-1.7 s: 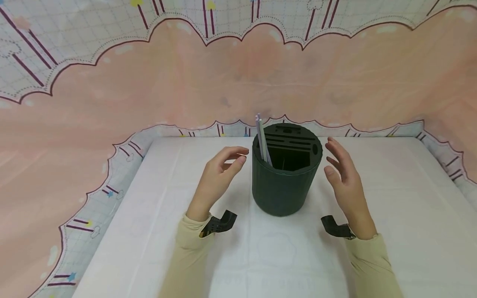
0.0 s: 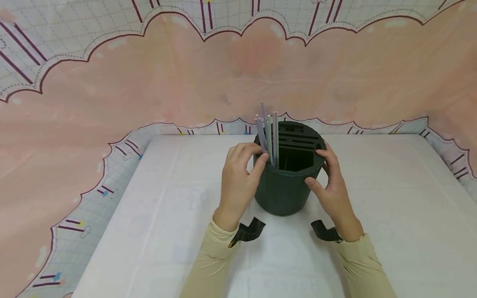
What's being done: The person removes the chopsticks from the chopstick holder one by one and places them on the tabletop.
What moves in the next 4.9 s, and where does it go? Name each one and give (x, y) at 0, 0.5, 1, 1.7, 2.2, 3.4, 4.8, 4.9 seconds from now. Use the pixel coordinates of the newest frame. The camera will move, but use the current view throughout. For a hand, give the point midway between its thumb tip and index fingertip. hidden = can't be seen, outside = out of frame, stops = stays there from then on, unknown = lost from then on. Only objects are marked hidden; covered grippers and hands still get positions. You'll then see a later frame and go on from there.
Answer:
purple chopstick: (260, 139) (251, 148) hidden (152, 144) (194, 147) (232, 194) (227, 203) (227, 203)
left hand: (261, 153) (253, 150) (217, 149) (188, 142) (207, 142) (232, 179) (237, 171) (239, 167)

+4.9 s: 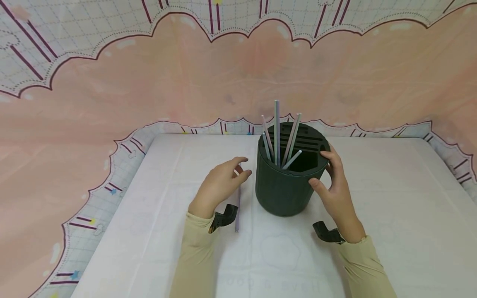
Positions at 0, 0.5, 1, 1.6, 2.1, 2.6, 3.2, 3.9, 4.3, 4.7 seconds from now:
blue chopstick: hidden hidden (267, 148) (295, 161) (290, 159) (265, 159) (204, 147) (228, 159) (229, 170) (233, 179)
left hand: (245, 166) (256, 153) (265, 156) (281, 166) (284, 167) (264, 160) (198, 146) (216, 145) (222, 153) (224, 159)

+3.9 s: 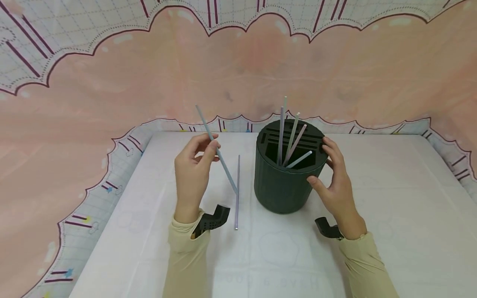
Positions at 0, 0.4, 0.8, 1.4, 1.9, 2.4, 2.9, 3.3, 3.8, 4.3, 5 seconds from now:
blue chopstick: (217, 149) (223, 163) (227, 174) (230, 190) stops
blue chopstick: (299, 160) (299, 160) (299, 160) (299, 160) (299, 160) (299, 160) (299, 160) (299, 160) (299, 160) (302, 159) (287, 152)
left hand: (212, 139) (219, 148) (221, 155) (227, 171) (227, 174) (229, 168) (236, 153) (248, 148) (280, 158) (291, 168) (280, 160)

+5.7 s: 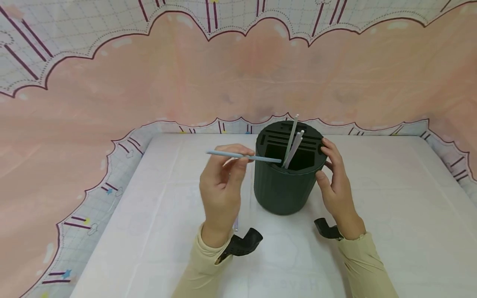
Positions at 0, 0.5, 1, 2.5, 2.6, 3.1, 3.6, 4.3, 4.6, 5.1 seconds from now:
blue chopstick: (244, 156) (187, 150) (216, 151) (223, 194) stops
left hand: (242, 156) (180, 145) (211, 141) (223, 172) (223, 173) (224, 173) (235, 172) (254, 165) (267, 167) (283, 165)

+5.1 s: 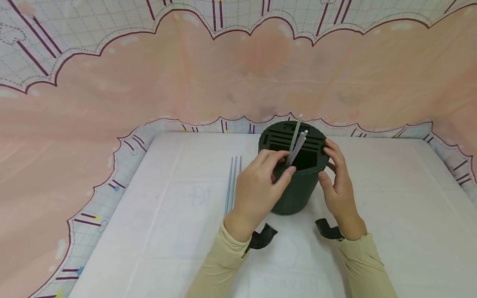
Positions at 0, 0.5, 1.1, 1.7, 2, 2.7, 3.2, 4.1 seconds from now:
purple chopstick: (294, 150) (294, 143) (258, 145) (202, 136) (191, 136) (206, 156) (212, 166) (216, 182)
left hand: (287, 162) (285, 159) (262, 148) (204, 135) (195, 134) (205, 146) (211, 155) (216, 169)

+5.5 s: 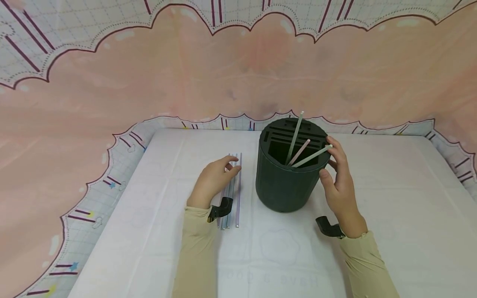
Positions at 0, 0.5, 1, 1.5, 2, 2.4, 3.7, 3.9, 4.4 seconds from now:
green chopstick: (312, 156) (312, 156) (312, 156) (312, 156) (314, 159) (299, 148) (197, 137) (207, 138) (215, 154)
left hand: (234, 164) (250, 155) (273, 157) (290, 169) (292, 169) (285, 157) (193, 131) (203, 132) (211, 140)

